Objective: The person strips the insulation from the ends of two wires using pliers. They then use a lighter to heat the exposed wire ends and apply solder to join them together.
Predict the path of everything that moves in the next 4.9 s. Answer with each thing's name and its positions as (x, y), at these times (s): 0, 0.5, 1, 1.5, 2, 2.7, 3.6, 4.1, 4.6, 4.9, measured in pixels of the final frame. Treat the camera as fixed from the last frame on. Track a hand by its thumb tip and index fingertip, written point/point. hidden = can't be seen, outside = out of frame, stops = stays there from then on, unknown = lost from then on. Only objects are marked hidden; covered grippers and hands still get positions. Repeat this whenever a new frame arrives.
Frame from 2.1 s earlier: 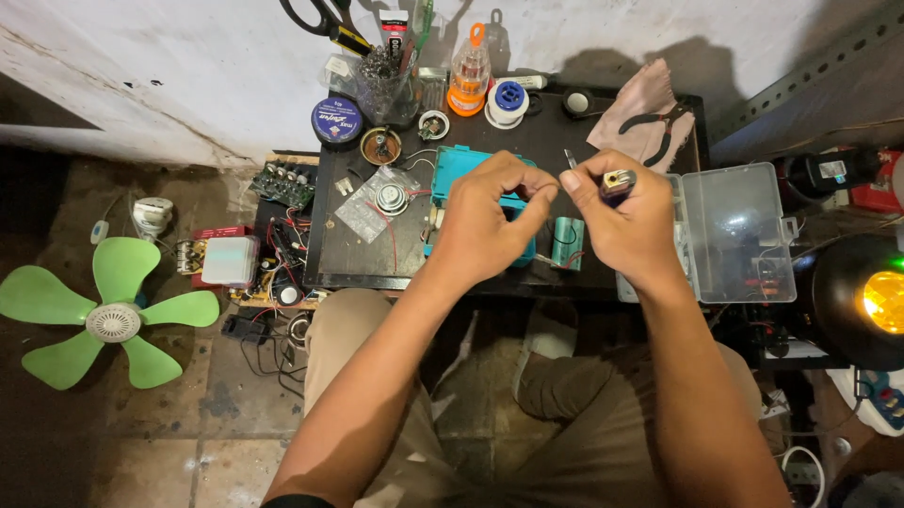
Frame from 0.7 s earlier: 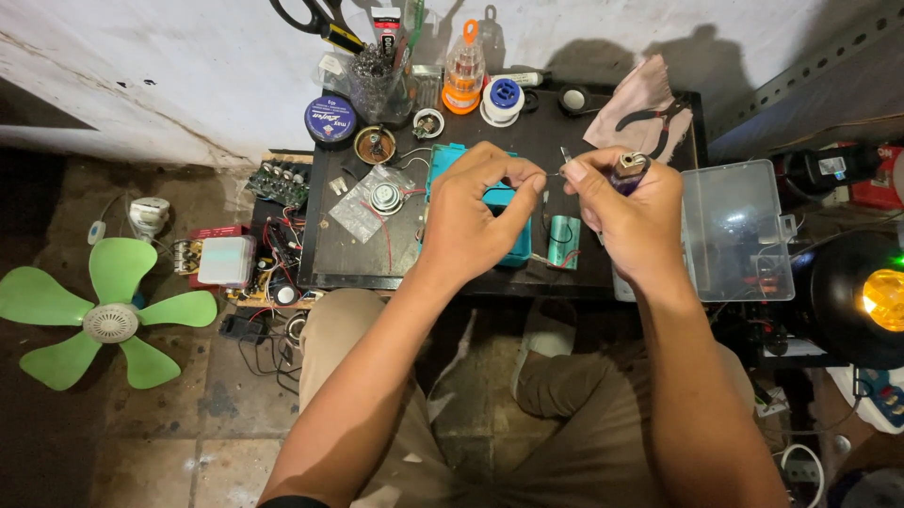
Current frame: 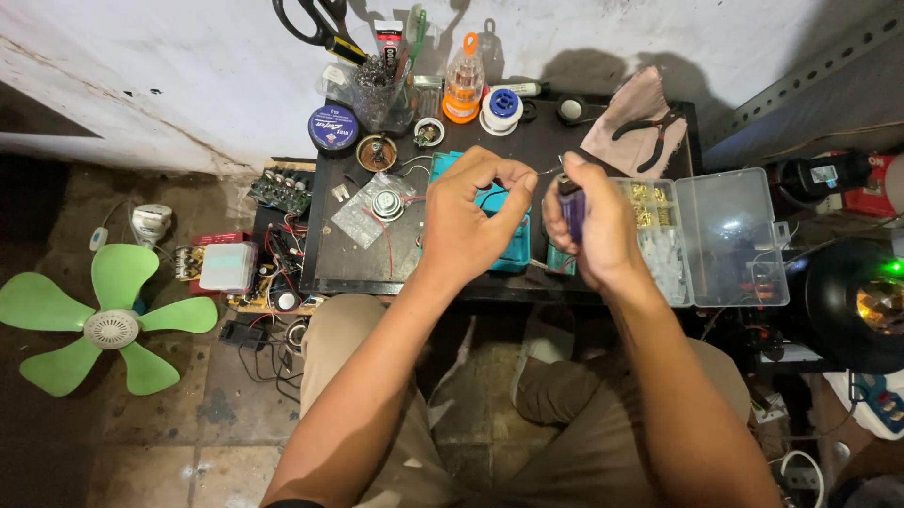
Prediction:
purple lighter: (572, 206) (561, 203) (586, 193) (610, 183) (610, 180) (640, 171) (612, 191) (611, 209) (602, 209) (596, 211)
thin dark wire: (545, 172) (542, 178) (543, 175) (545, 178) (550, 181) (552, 179) (548, 178) (551, 185) (551, 191) (548, 196)
left hand: (528, 177)/(532, 181) (530, 179)/(536, 181) (526, 180)/(533, 182) (530, 184)/(534, 186) (537, 184)/(541, 186) (534, 184)/(538, 188) (531, 182)/(538, 188) (530, 188)/(539, 195) (535, 192)/(545, 199) (536, 196)/(541, 195)
right hand: (570, 154)/(550, 215) (564, 165)/(543, 207) (605, 138)/(552, 189) (555, 172)/(554, 171) (565, 159)/(570, 190) (585, 149)/(583, 182) (569, 170)/(560, 159) (568, 180)/(561, 172) (568, 181)/(564, 185) (563, 188)/(562, 194)

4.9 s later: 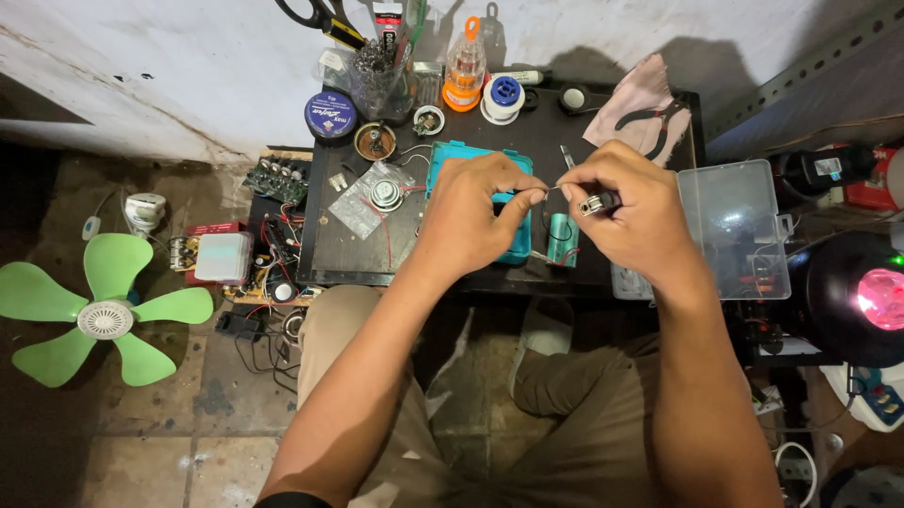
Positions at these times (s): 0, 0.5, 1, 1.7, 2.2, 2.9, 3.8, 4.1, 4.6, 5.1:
purple lighter: (599, 203) (592, 204) (592, 203) (591, 203) (590, 201) (641, 168) (654, 171) (633, 177) (637, 152) (587, 157)
thin dark wire: (551, 188) (546, 191) (544, 189) (544, 190) (540, 188) (536, 171) (538, 125) (535, 131) (554, 122) (550, 137)
left hand: (538, 187)/(543, 186) (534, 194)/(539, 188) (531, 197)/(530, 189) (539, 197)/(542, 194) (532, 189)/(527, 188) (513, 157)/(517, 180) (523, 154)/(506, 124) (496, 132)/(498, 117) (433, 116)/(449, 96) (354, 128)/(364, 114)
right hand: (566, 180)/(564, 186) (563, 183)/(561, 190) (563, 181)/(559, 190) (563, 180)/(558, 189) (561, 179)/(555, 186) (589, 159)/(584, 160) (586, 154)/(591, 154) (567, 163)/(571, 163) (595, 146)/(599, 150) (562, 159)/(582, 175)

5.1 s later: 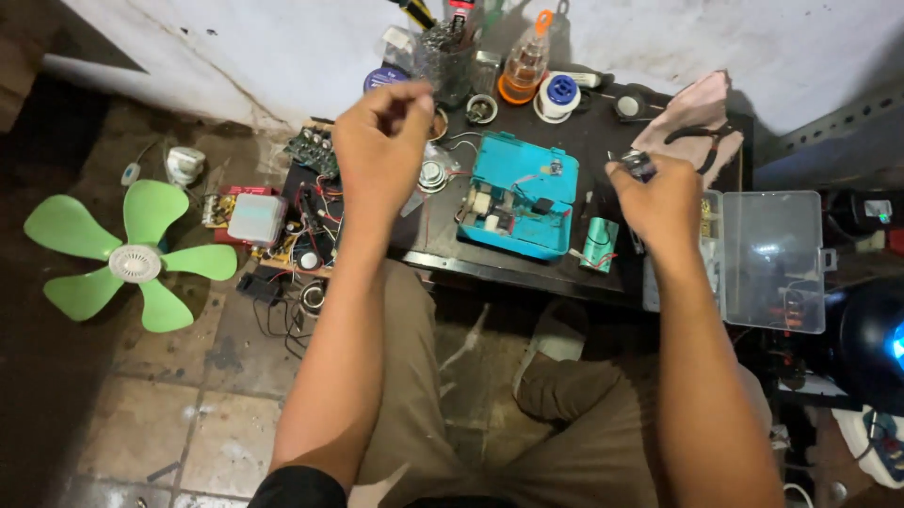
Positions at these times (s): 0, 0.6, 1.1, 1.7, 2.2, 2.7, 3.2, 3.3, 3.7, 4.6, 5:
purple lighter: (637, 167) (668, 166) (657, 173) (696, 181) (768, 175) (771, 174) (737, 176) (672, 185) (629, 187) (625, 197) (611, 198)
thin red wire: hidden hidden hidden (633, 138) (663, 169) (665, 163) (643, 160) (624, 138) (582, 119) (617, 157) (611, 162)
left hand: (424, 103)/(435, 91) (405, 181)/(404, 180) (365, 152)/(377, 154) (615, 116)/(640, 104) (615, 175)/(621, 180) (620, 173)/(625, 184) (600, 155)/(604, 133) (617, 161)/(619, 132) (573, 130)/(586, 126) (600, 147)/(609, 151) (596, 150)/(610, 154)
right hand: (612, 166)/(629, 184) (636, 165)/(641, 177) (615, 165)/(617, 162) (632, 168)/(633, 165) (698, 148)/(694, 148) (705, 140)/(702, 138) (677, 140)/(671, 144) (616, 156)/(615, 154) (584, 174)/(583, 170) (642, 155)/(603, 209) (631, 156)/(594, 209)

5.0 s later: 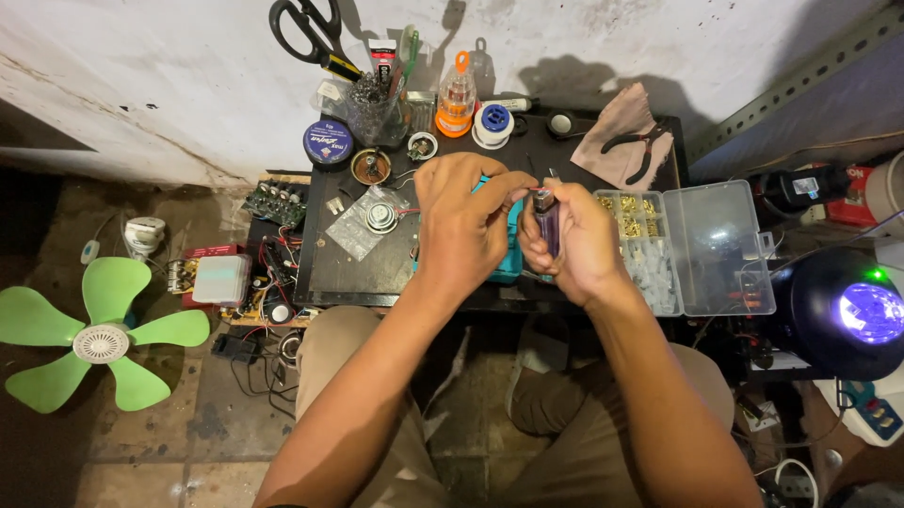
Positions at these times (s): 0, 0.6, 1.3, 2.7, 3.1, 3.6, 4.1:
purple lighter: (547, 219) (546, 218) (546, 218) (559, 224) (565, 224) (616, 181) (587, 266)
thin red wire: (533, 190) (530, 188) (529, 187) (532, 184) (533, 184) (514, 172) (488, 154)
left hand: (517, 181)/(530, 184) (520, 182)/(527, 184) (517, 179)/(523, 183) (530, 191)/(531, 199) (524, 191)/(526, 195) (508, 178)/(514, 174) (480, 161)/(487, 155)
right hand: (557, 178)/(534, 231) (559, 174)/(532, 228) (557, 178)/(530, 231) (545, 183)/(538, 185) (549, 179)/(540, 178) (587, 171)/(598, 132) (559, 297)/(521, 274)

